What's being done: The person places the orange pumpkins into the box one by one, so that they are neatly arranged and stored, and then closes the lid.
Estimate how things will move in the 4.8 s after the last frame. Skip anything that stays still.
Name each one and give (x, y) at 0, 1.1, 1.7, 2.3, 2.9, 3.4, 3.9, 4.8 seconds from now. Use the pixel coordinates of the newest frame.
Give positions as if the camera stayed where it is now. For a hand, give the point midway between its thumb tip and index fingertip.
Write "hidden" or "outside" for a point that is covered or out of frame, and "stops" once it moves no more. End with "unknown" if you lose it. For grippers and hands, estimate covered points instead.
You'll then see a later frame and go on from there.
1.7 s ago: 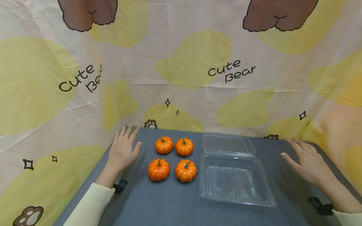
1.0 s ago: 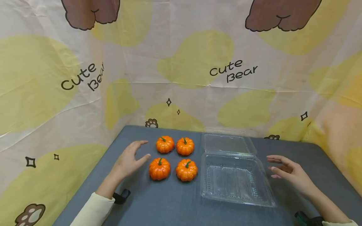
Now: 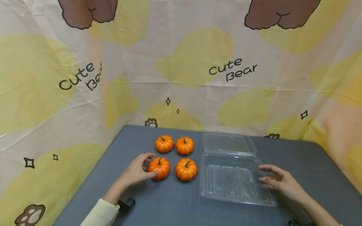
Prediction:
small orange pumpkin: (159, 169) (158, 167) (164, 161) (177, 158) (197, 158) (215, 164) (231, 172) (248, 185)
left hand: (155, 165) (155, 166) (160, 160) (173, 156) (194, 157) (211, 162) (228, 171) (247, 184)

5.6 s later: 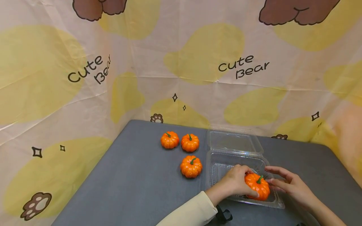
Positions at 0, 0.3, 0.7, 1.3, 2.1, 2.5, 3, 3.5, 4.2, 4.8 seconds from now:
left hand: (255, 185) (255, 186) (256, 186) (258, 185) (247, 174) (234, 166) (218, 155) (202, 152) (191, 161) (188, 165)

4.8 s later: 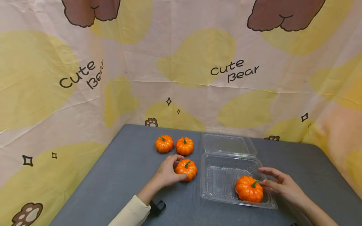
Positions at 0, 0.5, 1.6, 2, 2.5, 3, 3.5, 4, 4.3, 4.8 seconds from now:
small orange pumpkin: (186, 170) (186, 170) (194, 162) (202, 164) (214, 170) (222, 178) (224, 182) (224, 186) stops
left hand: (183, 168) (183, 168) (190, 159) (199, 161) (211, 168) (220, 175) (222, 181) (223, 185) stops

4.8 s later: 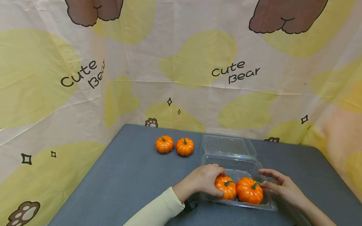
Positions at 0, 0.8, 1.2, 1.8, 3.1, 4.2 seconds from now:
left hand: (223, 187) (224, 179) (219, 167) (202, 150) (166, 134) (163, 141)

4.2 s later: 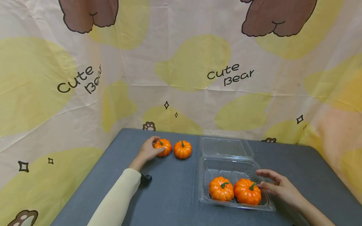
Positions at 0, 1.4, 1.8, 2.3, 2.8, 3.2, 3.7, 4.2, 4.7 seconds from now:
small orange pumpkin: (163, 148) (161, 149) (167, 150) (178, 151) (192, 152) (205, 153) (217, 155) (227, 160) (234, 161)
left hand: (160, 144) (158, 147) (165, 148) (176, 149) (191, 151) (205, 152) (217, 154) (228, 159) (235, 162)

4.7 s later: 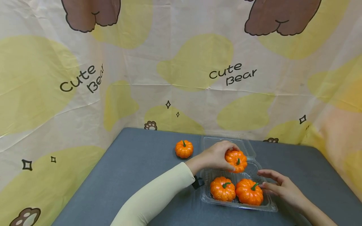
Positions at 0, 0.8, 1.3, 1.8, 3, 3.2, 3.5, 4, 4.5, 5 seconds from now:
small orange pumpkin: (236, 161) (243, 166) (246, 168) (245, 168) stops
left hand: (236, 162) (244, 169) (247, 170) (245, 165) (242, 165) (240, 164) (236, 159) (223, 147) (210, 135) (194, 131)

